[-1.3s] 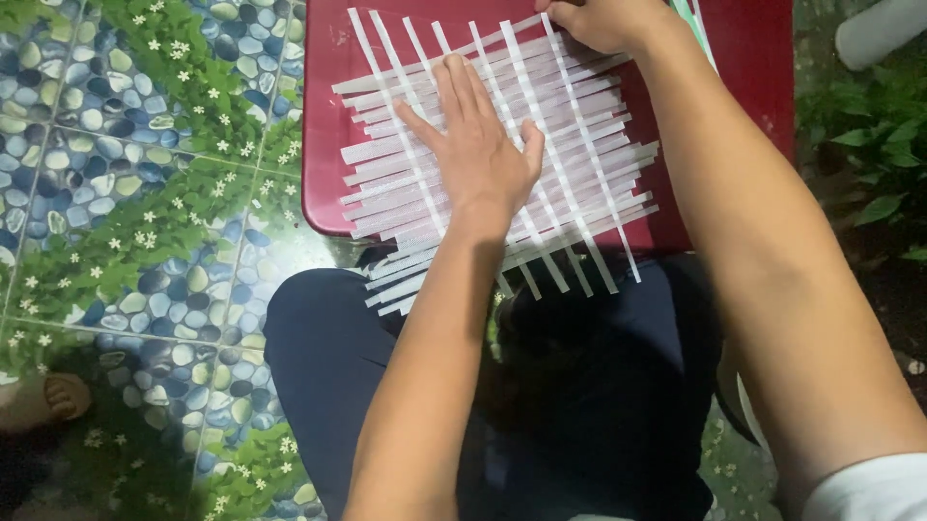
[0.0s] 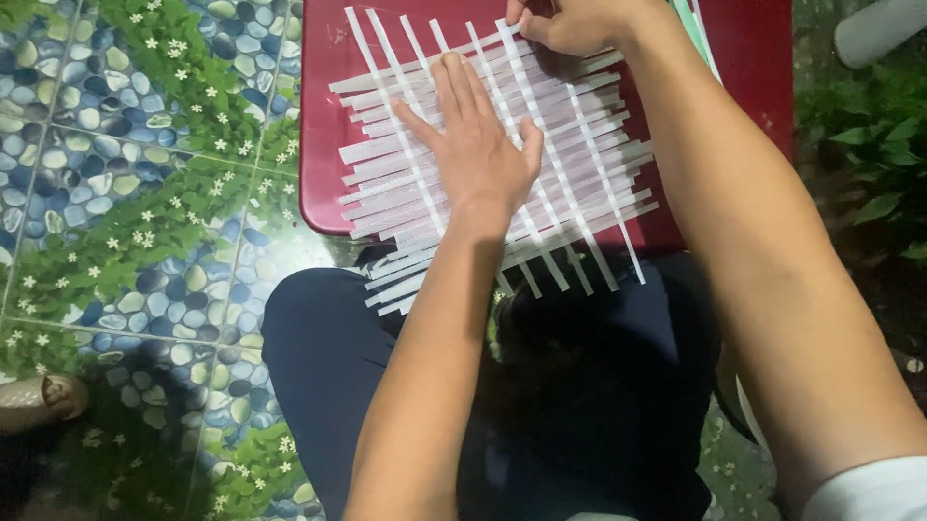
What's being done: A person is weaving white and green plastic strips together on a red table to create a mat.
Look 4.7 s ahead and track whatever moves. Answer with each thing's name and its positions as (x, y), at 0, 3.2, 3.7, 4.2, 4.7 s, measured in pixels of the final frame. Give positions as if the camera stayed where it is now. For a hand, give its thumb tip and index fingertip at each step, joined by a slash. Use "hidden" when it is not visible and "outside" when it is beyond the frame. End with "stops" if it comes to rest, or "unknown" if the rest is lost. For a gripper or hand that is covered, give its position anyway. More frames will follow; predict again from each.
single white plastic strip: (592, 149) hidden (597, 57) (607, 71) (617, 70)
left hand: (527, 116)/(466, 58) (533, 111)/(466, 54) (535, 112)/(466, 57) (541, 114)/(474, 54) (507, 109)/(459, 32)

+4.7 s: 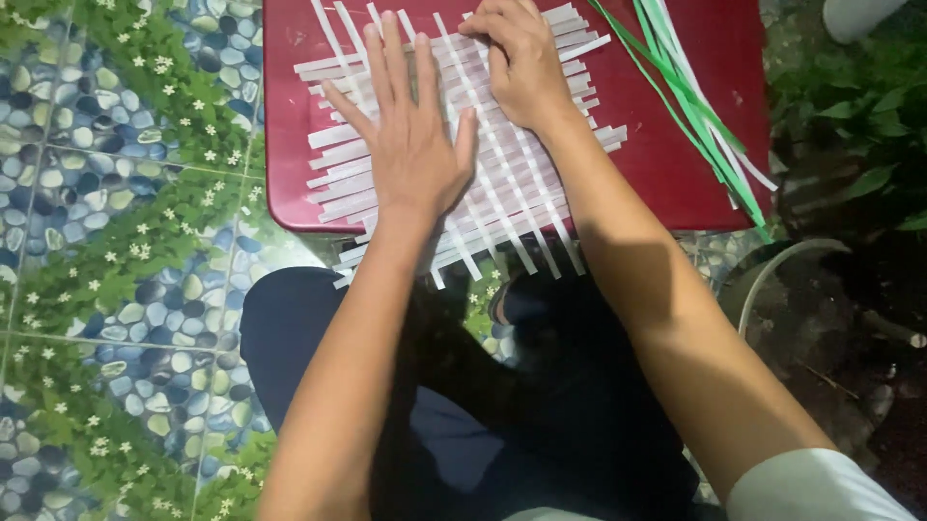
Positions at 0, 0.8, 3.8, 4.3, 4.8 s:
woven white strip mat: (455, 137) (461, 133) (467, 117) (464, 115) (461, 106)
single white plastic strip: (566, 55) (570, 48) hidden hidden (581, 40)
left hand: (466, 100)/(412, 28) (444, 95)/(388, 43) (447, 61)/(392, 11) (445, 62)/(396, 7) (446, 53)/outside

